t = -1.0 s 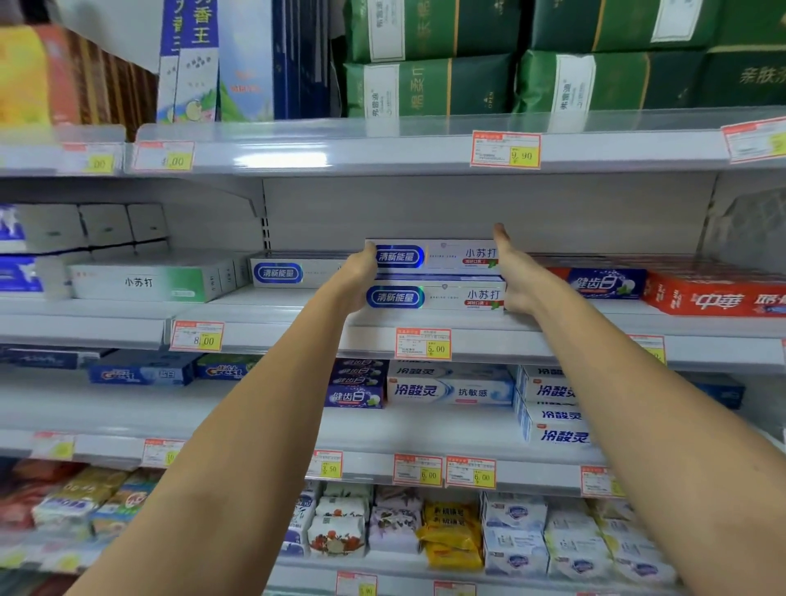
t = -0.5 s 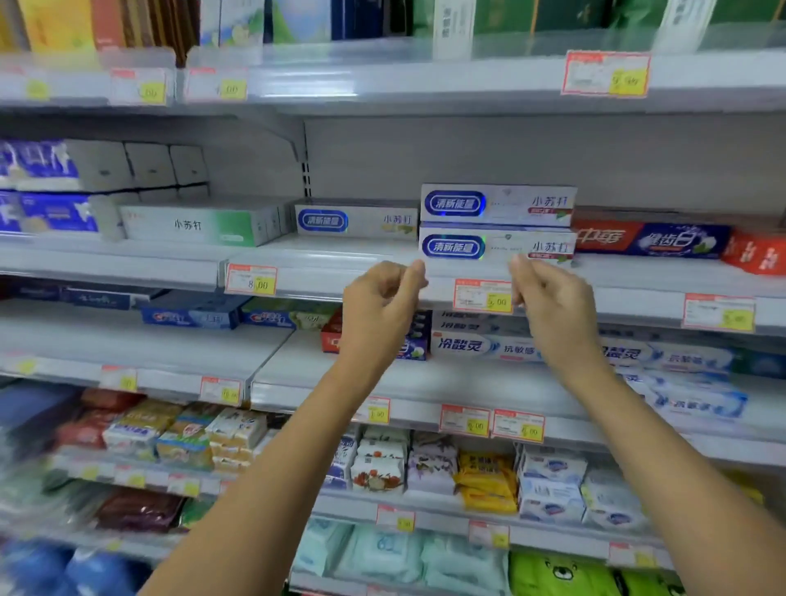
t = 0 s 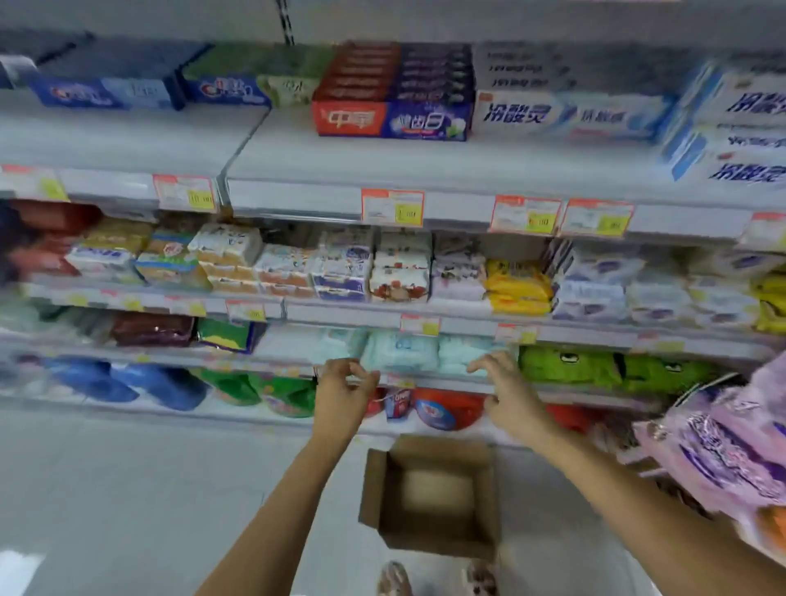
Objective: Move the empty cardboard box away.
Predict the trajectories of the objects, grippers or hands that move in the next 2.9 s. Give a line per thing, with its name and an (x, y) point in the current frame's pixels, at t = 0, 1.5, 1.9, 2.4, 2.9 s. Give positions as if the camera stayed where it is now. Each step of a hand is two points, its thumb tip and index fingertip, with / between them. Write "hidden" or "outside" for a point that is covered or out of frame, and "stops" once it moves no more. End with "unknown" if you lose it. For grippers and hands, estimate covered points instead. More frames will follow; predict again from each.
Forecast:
open brown cardboard box: (435, 496) (298, 514) (90, 552) outside outside
left hand: (375, 376)/(364, 387) (281, 553)/(283, 548) (100, 560)/(105, 547) outside outside
right hand: (498, 401)/(468, 374) (339, 483)/(367, 474) (193, 473)/(183, 465) outside outside

